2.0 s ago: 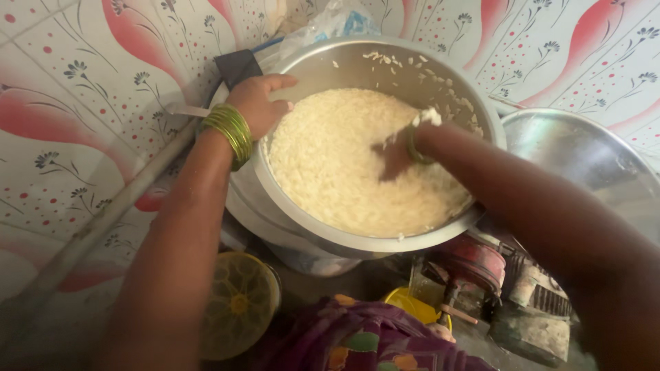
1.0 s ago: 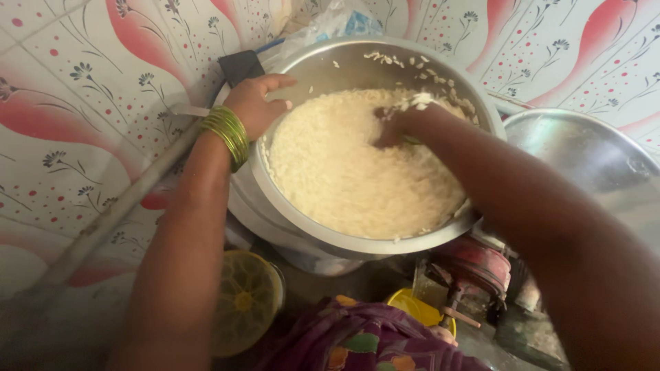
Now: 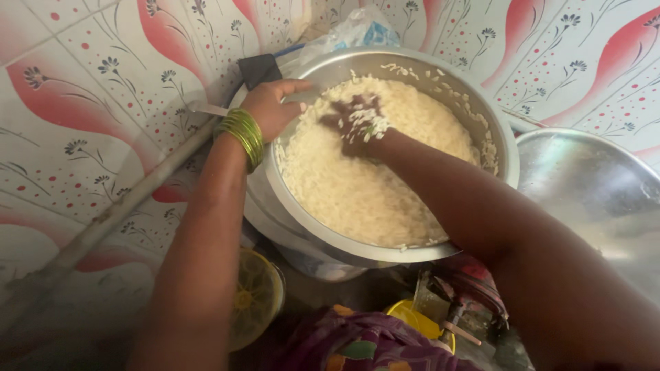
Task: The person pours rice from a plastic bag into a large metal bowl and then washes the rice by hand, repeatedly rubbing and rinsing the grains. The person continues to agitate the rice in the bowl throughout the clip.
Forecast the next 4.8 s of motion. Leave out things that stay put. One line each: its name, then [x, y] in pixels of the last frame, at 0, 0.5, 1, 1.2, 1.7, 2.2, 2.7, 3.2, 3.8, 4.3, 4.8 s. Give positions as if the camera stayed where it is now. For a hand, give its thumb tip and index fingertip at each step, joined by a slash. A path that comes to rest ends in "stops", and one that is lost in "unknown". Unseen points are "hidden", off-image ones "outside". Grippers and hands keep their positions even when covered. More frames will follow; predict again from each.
wet white rice: [379, 163] [372, 163] [375, 161] [380, 159] [367, 165] [379, 166] [373, 181] [373, 168] [372, 178] [372, 169] [371, 178]
right hand: [342, 150]/[323, 122] [392, 174]/[386, 152] [333, 194]/[323, 171] [352, 157]/[348, 134] [384, 178]/[378, 162] [337, 179]/[327, 159] [389, 164]/[379, 154] [334, 205]/[318, 191] [397, 161]/[393, 151] [348, 220]/[342, 210] [380, 155]/[382, 148]

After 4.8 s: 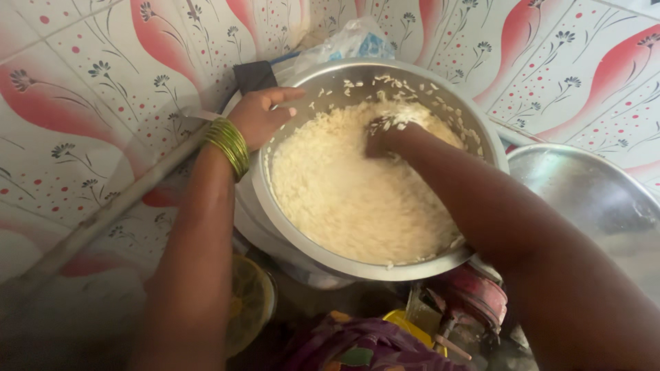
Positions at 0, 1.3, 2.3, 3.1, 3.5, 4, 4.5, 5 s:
right hand: [374, 161]/[377, 154] [375, 167]/[371, 152] [345, 157]/[346, 142] [315, 201]/[311, 187] [363, 158]/[370, 152] [373, 257]/[373, 249] [328, 169]/[320, 135] [351, 198]/[359, 155]

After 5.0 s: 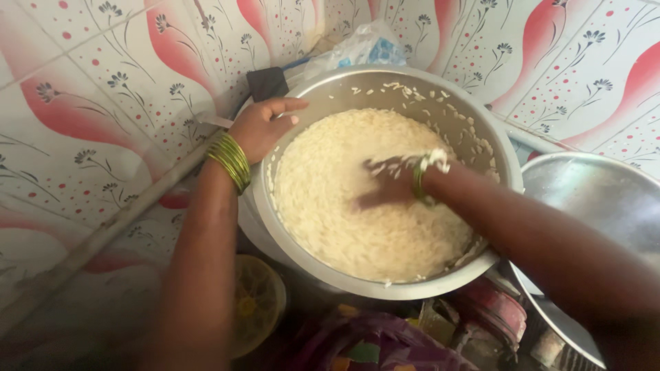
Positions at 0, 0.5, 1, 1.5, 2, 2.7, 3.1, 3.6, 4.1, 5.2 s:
wet white rice: [372, 194] [375, 190] [376, 192] [374, 186] [373, 186] [380, 182] [375, 186] [375, 181] [382, 189] [379, 195]
left hand: [296, 121]/[304, 105] [298, 121]/[306, 107] [289, 112]/[297, 99] [269, 115]/[284, 96] [283, 131]/[291, 102] [282, 126]/[291, 104] stops
right hand: [354, 209]/[364, 164] [328, 195]/[304, 159] [364, 186]/[383, 149] [332, 208]/[303, 182] [377, 202]/[376, 163] [370, 165]/[353, 138] [418, 236]/[382, 198] [330, 185]/[307, 156] [405, 191]/[391, 169] [378, 205]/[388, 194]

